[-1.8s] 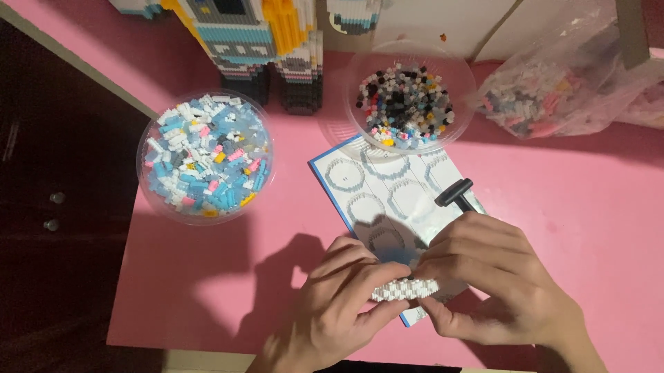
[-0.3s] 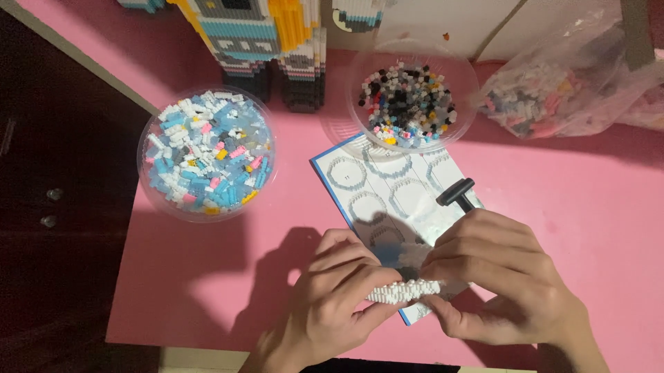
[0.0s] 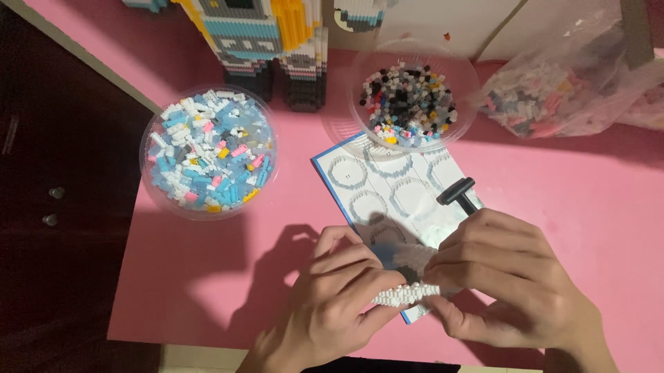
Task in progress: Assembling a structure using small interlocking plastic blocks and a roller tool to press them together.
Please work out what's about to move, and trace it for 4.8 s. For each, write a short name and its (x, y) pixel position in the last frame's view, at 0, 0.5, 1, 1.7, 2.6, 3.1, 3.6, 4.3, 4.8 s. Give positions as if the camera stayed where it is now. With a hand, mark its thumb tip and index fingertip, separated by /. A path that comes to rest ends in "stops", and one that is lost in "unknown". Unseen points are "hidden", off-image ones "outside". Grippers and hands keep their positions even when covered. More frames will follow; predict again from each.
left hand: (409, 286)/(398, 281) (411, 293)/(401, 285) (413, 292)/(401, 290) (423, 297)/(406, 283) (428, 305)/(406, 283) (420, 297)/(402, 285) (424, 298)/(404, 287) (412, 300)/(395, 291) (421, 300)/(404, 282)

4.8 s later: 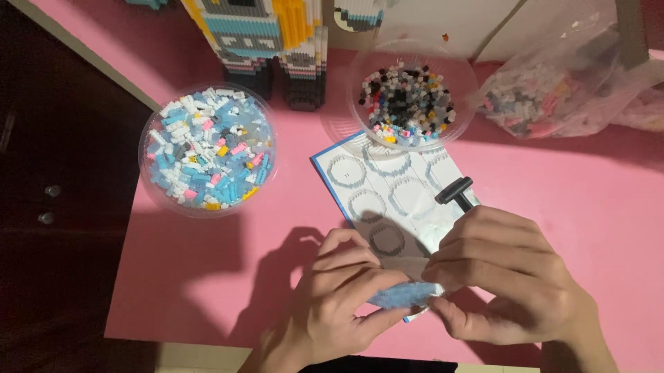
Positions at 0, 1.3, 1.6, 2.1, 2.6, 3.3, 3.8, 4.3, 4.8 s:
left hand: (420, 296)/(404, 278) (413, 290)/(400, 290) (412, 291)/(398, 293) (430, 306)/(409, 281) (427, 302)/(405, 285) (421, 292)/(402, 289) (420, 296)/(401, 292) (418, 292)/(399, 285) (415, 288)/(398, 284)
right hand: (425, 297)/(435, 283) (423, 306)/(427, 288) (423, 307)/(424, 291) (430, 298)/(436, 281) (424, 303)/(425, 291) (423, 304)/(421, 289) (424, 312)/(428, 293) (421, 301)/(419, 285) (417, 299)/(426, 288)

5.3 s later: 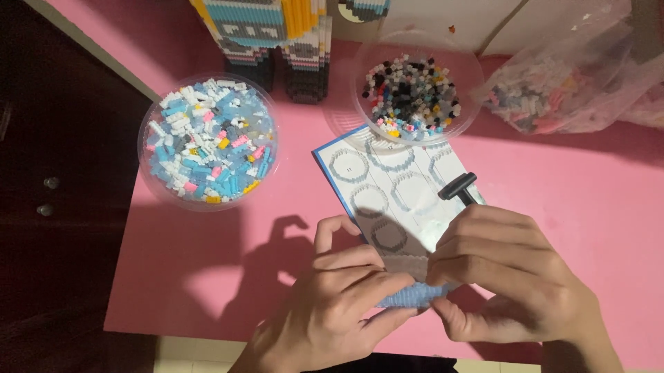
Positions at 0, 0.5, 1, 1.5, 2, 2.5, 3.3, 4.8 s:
left hand: (422, 294)/(407, 283) (421, 299)/(407, 285) (421, 293)/(407, 285) (417, 294)/(400, 286) (408, 290)/(409, 285) (424, 333)/(408, 298) (415, 324)/(423, 289) (421, 319)/(426, 288)
right hand: (426, 296)/(433, 284) (428, 303)/(437, 284) (431, 298)/(436, 284) (428, 297)/(434, 280) (411, 308)/(425, 279) (425, 316)/(429, 279) (440, 319)/(436, 287) (430, 306)/(424, 280)

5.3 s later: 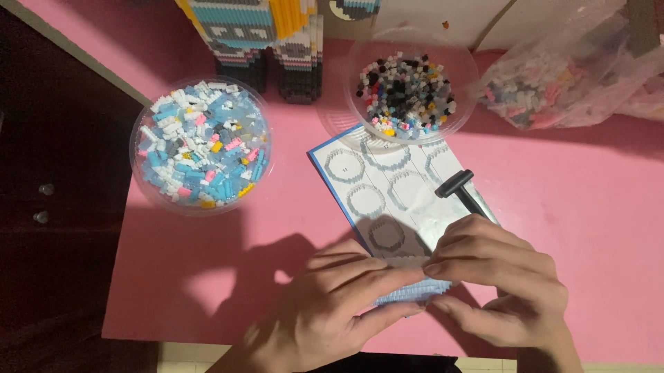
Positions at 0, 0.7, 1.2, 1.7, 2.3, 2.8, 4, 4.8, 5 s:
white and blue block ring: (411, 286) (403, 269) (403, 234) (402, 230) (406, 224) (402, 225) (401, 226) (397, 230) (396, 230)
small black hammer tool: (473, 206) (473, 206) (473, 206) (496, 232) (506, 279) (476, 272) (468, 328) (412, 293) (399, 289)
left hand: (419, 305)/(422, 266) (417, 284)/(418, 257) (391, 289)/(376, 221) (394, 280)/(378, 176) (398, 273)/(384, 180) (397, 272)/(383, 179) (393, 279)/(378, 178) (371, 278)/(375, 181) (370, 278)/(375, 181)
right hand: (435, 299)/(432, 270) (423, 298)/(425, 280) (443, 274)/(454, 262) (523, 274)/(533, 262) (523, 338)/(503, 348) (511, 335)/(497, 347) (493, 356)/outside (457, 323)/(454, 356) (455, 324)/(448, 352)

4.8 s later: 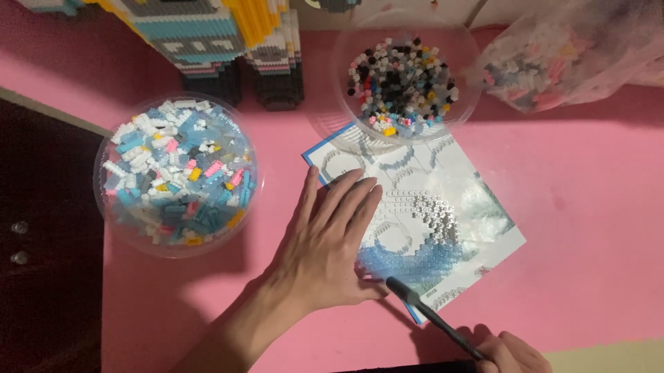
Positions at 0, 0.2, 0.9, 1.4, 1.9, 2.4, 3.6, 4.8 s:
white and blue block ring: (408, 238) (407, 238) (406, 238) (404, 243) (405, 240) (406, 240) (407, 243) (460, 326)
small black hammer tool: (436, 319) (423, 314) (400, 275) (412, 261) (416, 253) (422, 240) (479, 236) (582, 245)
left hand: (384, 290)/(379, 187) (383, 290)/(378, 188) (401, 310)/(374, 191) (393, 306)/(373, 202) (397, 305)/(375, 203) (397, 304)/(373, 203) (399, 299)/(375, 200) (403, 304)/(404, 298)
right hand: (479, 328)/(479, 361) (477, 328)/(472, 357) (453, 308)/(449, 311) (464, 290)/(457, 301) (469, 287)/(462, 294) (480, 276)/(481, 298) (524, 286)/(513, 302) outside/(488, 327)

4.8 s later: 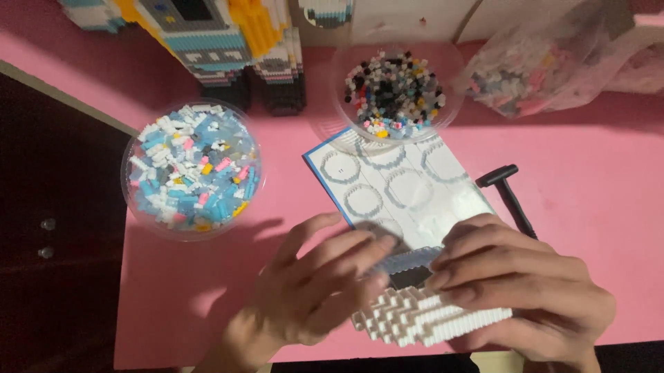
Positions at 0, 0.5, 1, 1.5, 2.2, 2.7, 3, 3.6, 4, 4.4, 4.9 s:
white and blue block ring: (431, 297) (430, 305) (441, 289) (447, 287) (406, 277) (421, 287) (427, 290) (407, 289) (403, 284) (405, 293) (418, 312)
left hand: (381, 279)/(382, 273) (368, 278)/(384, 257) (369, 283)/(371, 265) (375, 285)/(377, 281) (354, 281)/(356, 285) (364, 282)/(369, 284) (374, 285)/(376, 287) (356, 275)/(383, 268) (362, 273)/(380, 267) (361, 286)/(390, 279) (359, 293)/(403, 290)
right hand: (464, 344)/(455, 298) (492, 355)/(486, 320) (521, 298)/(515, 278) (509, 299)/(505, 273) (425, 322)/(430, 287) (428, 326)/(437, 303) (434, 322)/(440, 300) (466, 336)/(474, 301) (439, 320)/(449, 293) (437, 324)/(444, 298) (441, 345)/(434, 300)

